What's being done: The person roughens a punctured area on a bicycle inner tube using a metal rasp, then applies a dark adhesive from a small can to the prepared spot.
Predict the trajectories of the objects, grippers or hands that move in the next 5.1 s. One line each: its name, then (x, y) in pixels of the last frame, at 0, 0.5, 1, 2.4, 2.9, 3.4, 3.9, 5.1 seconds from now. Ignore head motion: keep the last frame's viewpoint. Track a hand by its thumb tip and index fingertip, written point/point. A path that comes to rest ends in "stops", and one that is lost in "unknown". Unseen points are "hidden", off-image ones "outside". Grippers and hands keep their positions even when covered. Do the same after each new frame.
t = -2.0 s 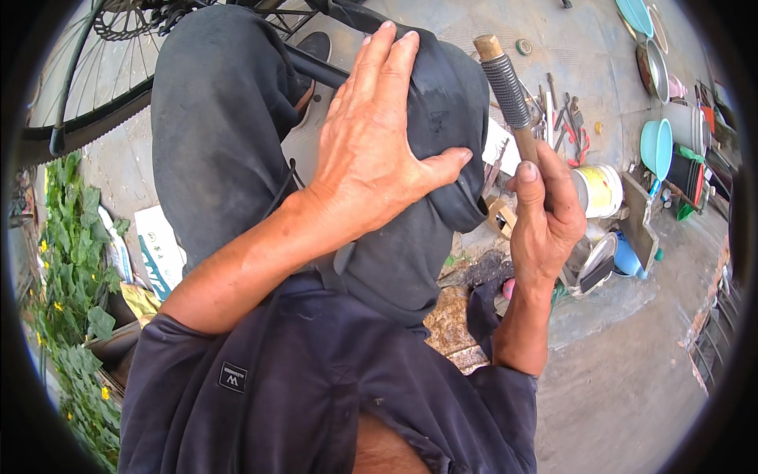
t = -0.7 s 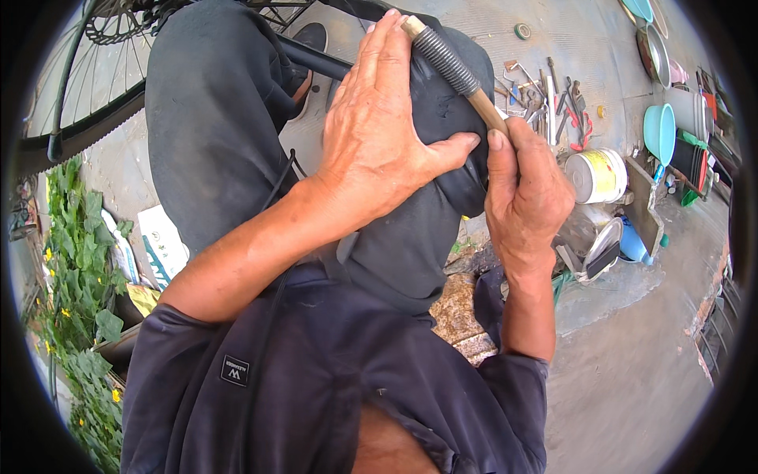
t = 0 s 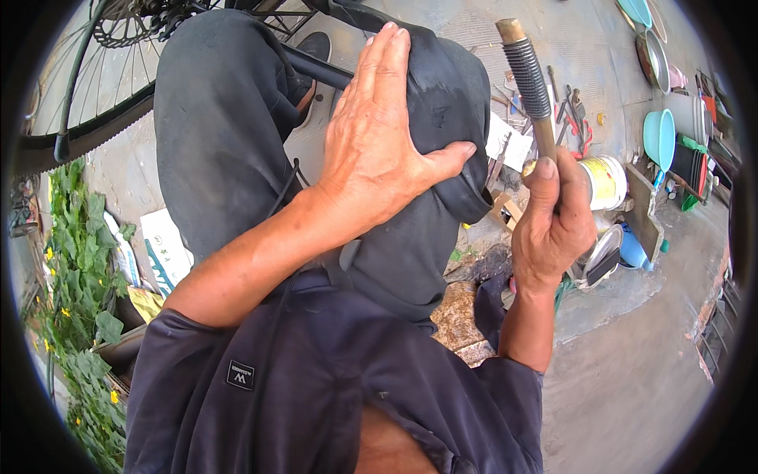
metal rasp with wooden handle: (538, 104) (474, 113) (506, 130) (519, 136) (503, 150) (482, 148) (483, 136) (518, 150)
black bicycle inner tube: (438, 111) (445, 116) (445, 115) (438, 123) (441, 124) (443, 126) (445, 127) (452, 129)
left hand: (453, 147)/(398, 27) (457, 147)/(407, 26) (461, 150)/(406, 30) (435, 155)/(404, 28) (441, 157)/(423, 28) unknown
right hand: (527, 159)/(541, 144) (506, 164)/(520, 146) (539, 183)/(548, 146) (534, 167)/(514, 174) (505, 181)/(509, 129) (502, 193)/(493, 132) (507, 185)/(498, 131) (539, 183)/(523, 119)

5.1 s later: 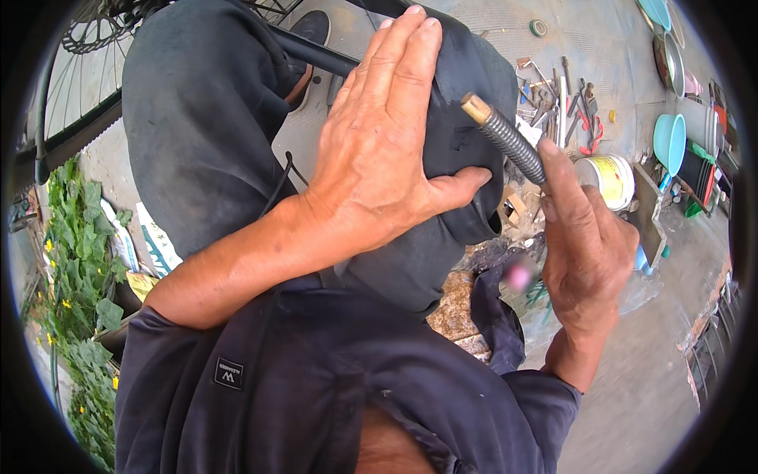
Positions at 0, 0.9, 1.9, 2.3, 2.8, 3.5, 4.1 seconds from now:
metal rasp with wooden handle: (531, 164) (548, 166) (546, 115) (563, 135) (576, 147) (580, 96) (584, 95)
black bicycle inner tube: (458, 135) (462, 135) (448, 125) (452, 136) (456, 149) (473, 157) (471, 164)
left hand: (452, 165)/(446, 21) (460, 165)/(451, 19) (401, 55)/(381, 124) (426, 77)/(403, 124) (421, 78)/(439, 98) (479, 103)/(480, 96) (472, 95)/(496, 89)
right hand: (548, 198)/(541, 133) (560, 197)/(557, 141) (483, 146)/(487, 136) (485, 162)/(487, 134) (489, 179)/(487, 156) (523, 118)/(495, 114) (526, 114)/(487, 105)

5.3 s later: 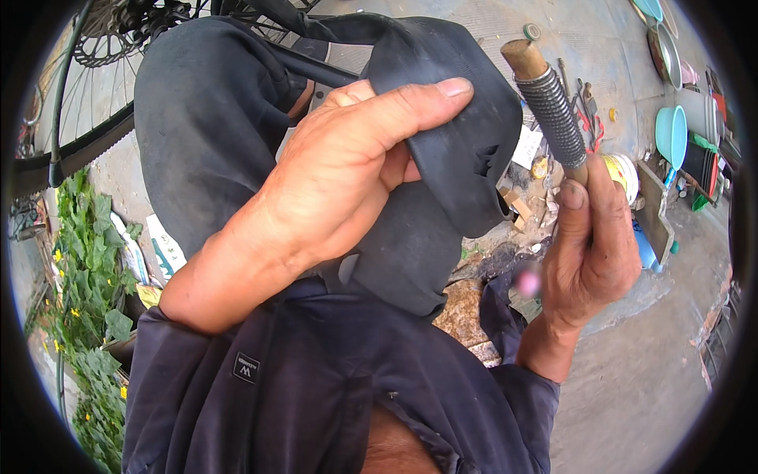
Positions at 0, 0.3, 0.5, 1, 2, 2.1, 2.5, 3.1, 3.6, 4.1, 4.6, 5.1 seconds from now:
metal rasp with wooden handle: (566, 145) (552, 158) (535, 144) (561, 156) (576, 149) (565, 145) (546, 146) (504, 144) (559, 130) (509, 161) (457, 154) (491, 175)
black bicycle inner tube: (476, 154) (479, 161) (478, 157) (480, 161) (453, 140) (448, 137) (441, 132) (433, 127) (442, 120) (448, 130) (424, 132) (448, 140)
left hand: (434, 87)/(469, 97) (425, 91)/(460, 98) (428, 89)/(472, 97) (446, 86)/(477, 100) (384, 67)/(443, 78) (378, 66)/(437, 80) unknown
right hand: (544, 175)/(575, 142) (541, 184)/(568, 150) (540, 176)/(568, 141) (550, 181)/(578, 151) (565, 184)/(568, 153) (554, 182)/(552, 153) (536, 183)/(541, 156) (509, 174)/(527, 148) (525, 163)/(535, 152) (509, 202)/(489, 174) (445, 215)/(453, 192) (488, 231)/(478, 214)

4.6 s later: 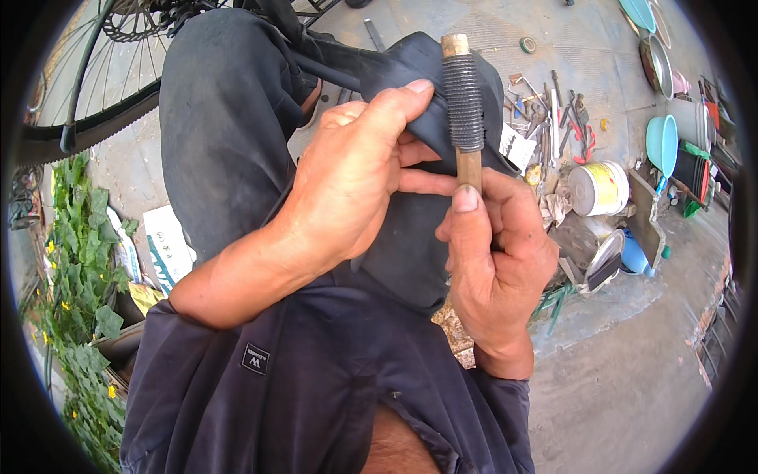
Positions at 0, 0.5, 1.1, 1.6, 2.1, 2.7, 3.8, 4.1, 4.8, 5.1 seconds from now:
metal rasp with wooden handle: (468, 140) (496, 160) (465, 155) (564, 128) (536, 89) (557, 108) (505, 150) (565, 142) (593, 140) (559, 114)
black bicycle inner tube: (441, 118) (460, 128) (438, 117) (448, 115) (456, 109) (444, 109) (439, 111) (441, 118) stops
left hand: (412, 77)/(458, 98) (398, 78)/(452, 105) (407, 77)/(453, 103) (365, 63)/(429, 87) (406, 63)/(455, 83) (474, 166)/(472, 154) (463, 179)/(479, 168) (465, 173)/(482, 165) (467, 172)/(482, 160) (472, 178)/(486, 161)
right hand: (457, 194)/(463, 174) (495, 208)/(485, 196) (452, 210)/(464, 200) (526, 151)/(525, 154) (480, 137)/(492, 130) (493, 140)/(488, 135) (523, 161)/(522, 123) (554, 158)/(559, 126) (578, 146)/(587, 119) (554, 137)/(557, 129)

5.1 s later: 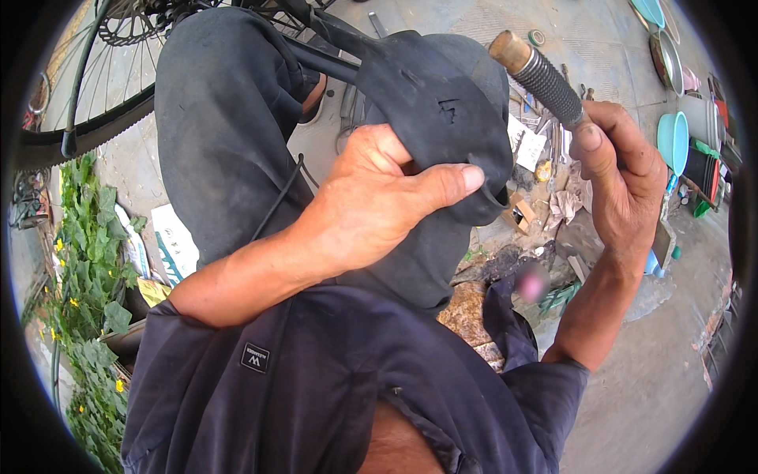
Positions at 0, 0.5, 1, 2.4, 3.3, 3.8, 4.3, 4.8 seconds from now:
metal rasp with wooden handle: (567, 109) (519, 153) (538, 146) (551, 159) (524, 175) (535, 138) (542, 204) (554, 186)
black bicycle inner tube: (445, 111) (446, 104) (446, 106) (431, 98) (436, 109) (427, 110) (462, 91) (456, 88)
left hand: (476, 176)/(490, 159) (471, 183)/(483, 170) (478, 174)/(476, 173) (439, 157)/(458, 146) (438, 165)/(464, 154) (377, 100)/(424, 141) (415, 31)/(402, 56) (409, 46)/(391, 60)
right hand: (562, 133)/(566, 125) (528, 170)/(542, 153) (532, 169)/(543, 159) (551, 193)/(562, 153) (539, 204)/(552, 158) (514, 151)/(519, 168) (485, 203)/(512, 197) (510, 179)/(518, 184)

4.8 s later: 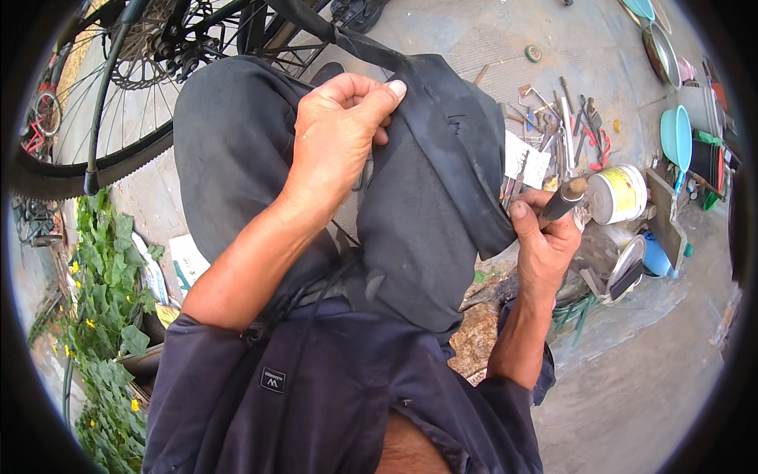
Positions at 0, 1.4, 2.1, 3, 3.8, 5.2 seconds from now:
metal rasp with wooden handle: (552, 210) (541, 221) (542, 122) (531, 126) (519, 91) (536, 91)
left hand: (405, 88)/(390, 101) (473, 189)/(407, 63) (459, 181)/(395, 62) (455, 169)/(412, 53) unknown
right hand: (509, 207)/(517, 211) (501, 219)/(509, 210) (488, 138)/(495, 149) (482, 134)/(487, 158) (484, 129)/(478, 131) (533, 103)/(516, 96)

